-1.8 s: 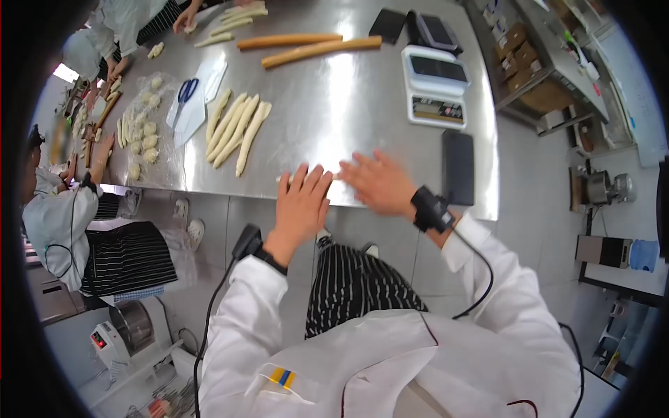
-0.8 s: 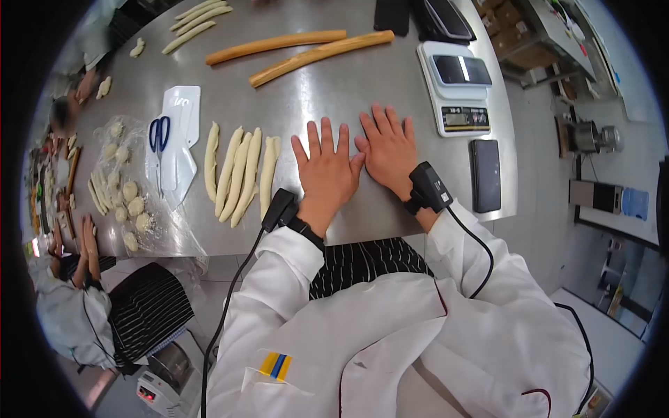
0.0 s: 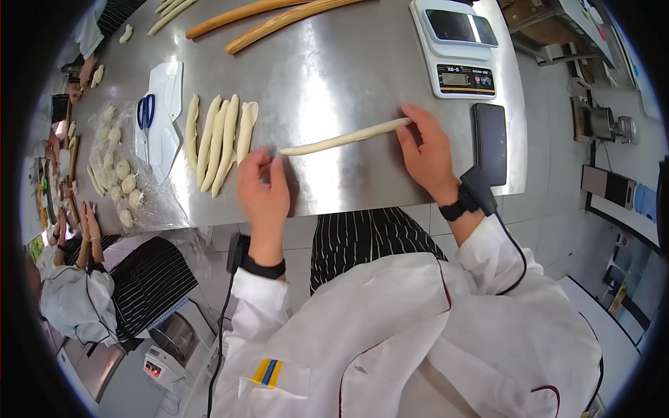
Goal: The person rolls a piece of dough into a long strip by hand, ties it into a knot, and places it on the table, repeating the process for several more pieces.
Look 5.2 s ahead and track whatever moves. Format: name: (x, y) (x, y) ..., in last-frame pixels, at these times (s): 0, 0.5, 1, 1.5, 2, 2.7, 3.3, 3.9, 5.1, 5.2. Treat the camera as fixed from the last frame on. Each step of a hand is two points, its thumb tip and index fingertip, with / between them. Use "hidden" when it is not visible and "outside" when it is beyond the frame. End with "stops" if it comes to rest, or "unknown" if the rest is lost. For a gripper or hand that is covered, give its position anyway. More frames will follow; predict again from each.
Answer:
pale dough strip: (345, 138) (343, 139) (351, 134) (341, 138) (366, 158) (506, 83) (562, 68) hidden (579, 258) (588, 253)
left hand: (273, 158)/(261, 146) (299, 156)/(285, 144) (306, 148)/(302, 127) (332, 138)/(311, 110) (333, 201)/(353, 190) (466, 165)/(494, 144) (464, 95)/(539, 111) unknown
right hand: (402, 127)/(407, 106) (390, 134)/(392, 115) (392, 121)/(390, 103) (363, 126)/(370, 93) (391, 145)/(386, 136) (571, 48)/(562, 59) unknown

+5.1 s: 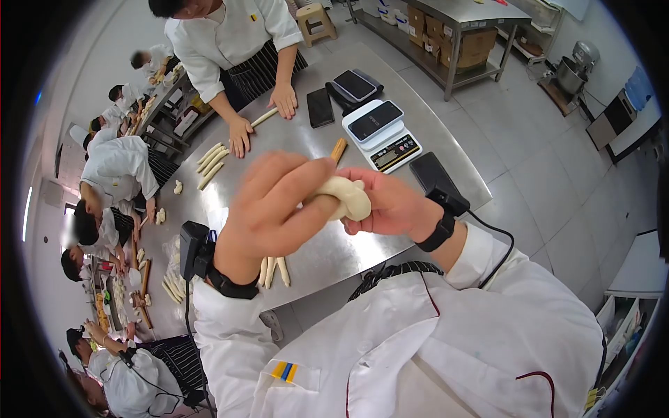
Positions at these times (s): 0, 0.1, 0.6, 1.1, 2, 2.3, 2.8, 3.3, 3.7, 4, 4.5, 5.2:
pale dough strip: (346, 196) (340, 191) (286, 198) (275, 196) (301, 177) (316, 194) (261, 194) (276, 135) (206, 187) (299, 216) (318, 188) (234, 156)
left hand: (330, 205)/(320, 199) (313, 191)/(302, 185) (271, 207)/(273, 209) (279, 185)/(276, 170) (284, 188)/(272, 170) (293, 225)/(288, 213) (280, 132)/(261, 129) (261, 192)/(277, 197) (262, 166)/(250, 150) (286, 239)/(284, 222) (289, 222)/(306, 204) (284, 103)/(266, 78)
right hand: (352, 189)/(325, 186) (359, 201)/(331, 202) (315, 196)/(320, 220) (214, 193)/(217, 166) (321, 164)/(304, 155) (316, 150)/(298, 138) (291, 296)/(247, 253) (305, 41)/(291, 90) (254, 315)/(233, 299) (311, 196)/(297, 183) (309, 160)/(311, 125) (269, 264)/(258, 222)

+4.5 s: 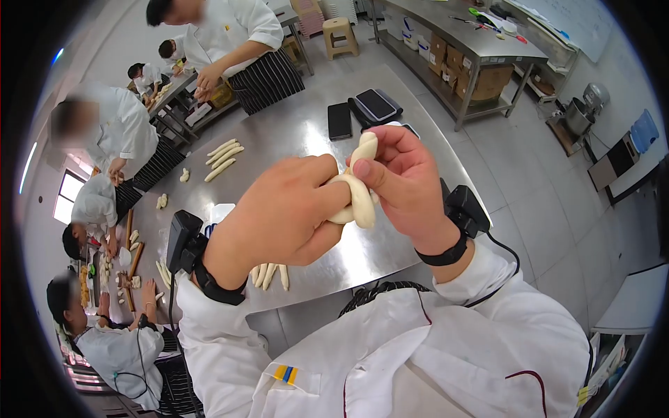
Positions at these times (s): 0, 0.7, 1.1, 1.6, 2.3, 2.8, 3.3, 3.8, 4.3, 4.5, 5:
pale dough strip: (359, 193) (293, 150) (336, 192) (359, 185) (373, 158) (375, 165) (378, 164) (375, 168) (352, 180) (351, 191) (362, 194)
left hand: (323, 222)/(344, 207) (338, 111)/(334, 85) (352, 207)/(346, 190) (343, 211)/(351, 197) (365, 177)/(367, 157) (366, 178)/(368, 165) (354, 159)/(353, 151) (358, 178)/(354, 161) (338, 171)/(339, 165) (337, 181)/(337, 177) (353, 189)/(354, 187)
right hand: (358, 167)/(360, 136) (315, 254)/(314, 214) (376, 187)/(383, 141) (366, 204)/(360, 151) (365, 182)/(361, 135) (367, 181)/(361, 146) (381, 172)/(375, 140) (372, 176)/(373, 146) (367, 174)/(359, 169) (362, 182)/(356, 177) (364, 198)/(366, 190)

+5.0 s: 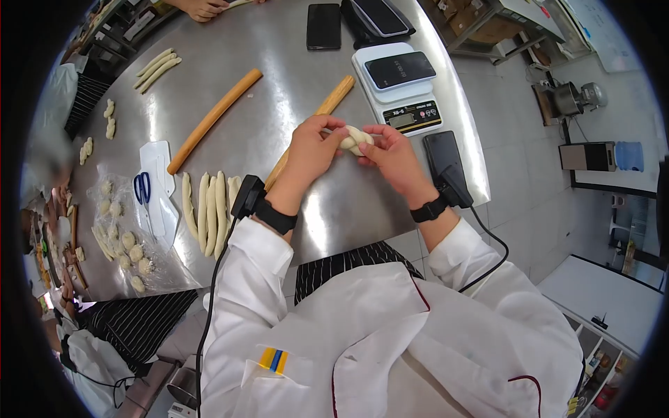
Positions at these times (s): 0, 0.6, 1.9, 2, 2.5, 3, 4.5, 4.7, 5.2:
pale dough strip: (232, 208) (232, 208) (223, 209) (210, 218) (187, 302) (284, 216) (306, 222) (302, 201) (311, 230)
left hand: (343, 130)/(342, 125) (239, 241)/(226, 238) (235, 238)/(231, 236) (220, 236)/(219, 231) (205, 294)/(199, 287) (289, 216)/(266, 195) (285, 228)/(282, 207) (313, 210)/(299, 180) (307, 239)/(299, 213)
right hand: (358, 146)/(359, 132) (313, 193)/(307, 182) (353, 173)/(357, 157) (286, 205)/(280, 183) (226, 257)/(247, 255) (300, 204)/(302, 177) (335, 211)/(324, 196) (307, 200)/(305, 178) (335, 227)/(327, 207)

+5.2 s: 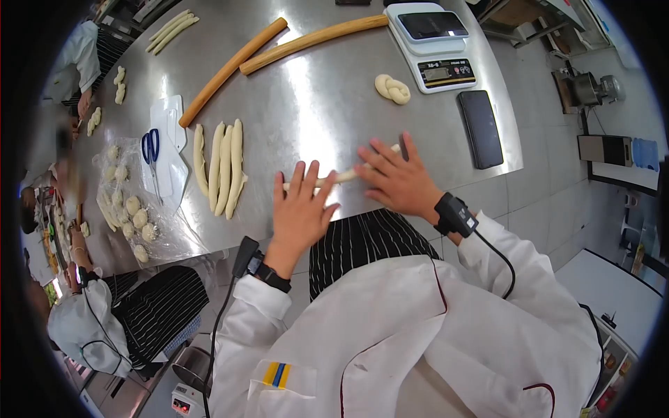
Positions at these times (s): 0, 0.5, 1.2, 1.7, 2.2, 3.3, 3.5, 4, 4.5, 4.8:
pale dough strip: (344, 176) (382, 214) outside (437, 314) (315, 143) (333, 163) (338, 137) (355, 169) hidden hidden
left hand: (333, 195)/(326, 164) (344, 248)/(350, 235) outside (345, 319)/(376, 331) (225, 106)/(232, 80) (350, 185)/(339, 148) (340, 144)/(331, 112) (329, 190)/(330, 174) unknown
right hand: (366, 182)/(358, 158) (409, 178)/(421, 187) (379, 382)/(351, 378) (504, 318)/(559, 177) (414, 249)/(359, 171) (353, 172)/(350, 143) (348, 140)/(345, 112) (383, 168)/(377, 160) unknown

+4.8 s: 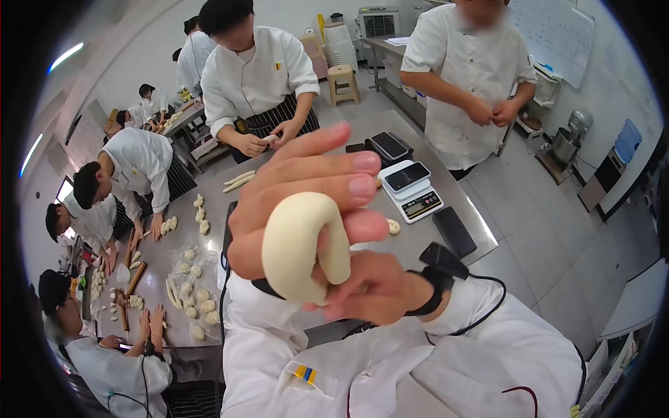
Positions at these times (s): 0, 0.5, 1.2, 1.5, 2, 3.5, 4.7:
pale dough strip: (298, 232) (366, 232) (322, 254) (349, 233) (324, 202) (285, 232) (355, 211)
left hand: (371, 231)/(349, 217) (331, 205)/(332, 207) (337, 259)/(356, 240) (327, 251)/(332, 238) (315, 195)/(313, 168) (339, 238)/(342, 212) (342, 250)/(348, 234)
right hand: (329, 316)/(320, 296) (388, 296)/(329, 310) (340, 250)/(332, 245) (354, 224)/(345, 210) (361, 193)/(352, 177) (317, 292)/(294, 254) (338, 247)/(335, 184)

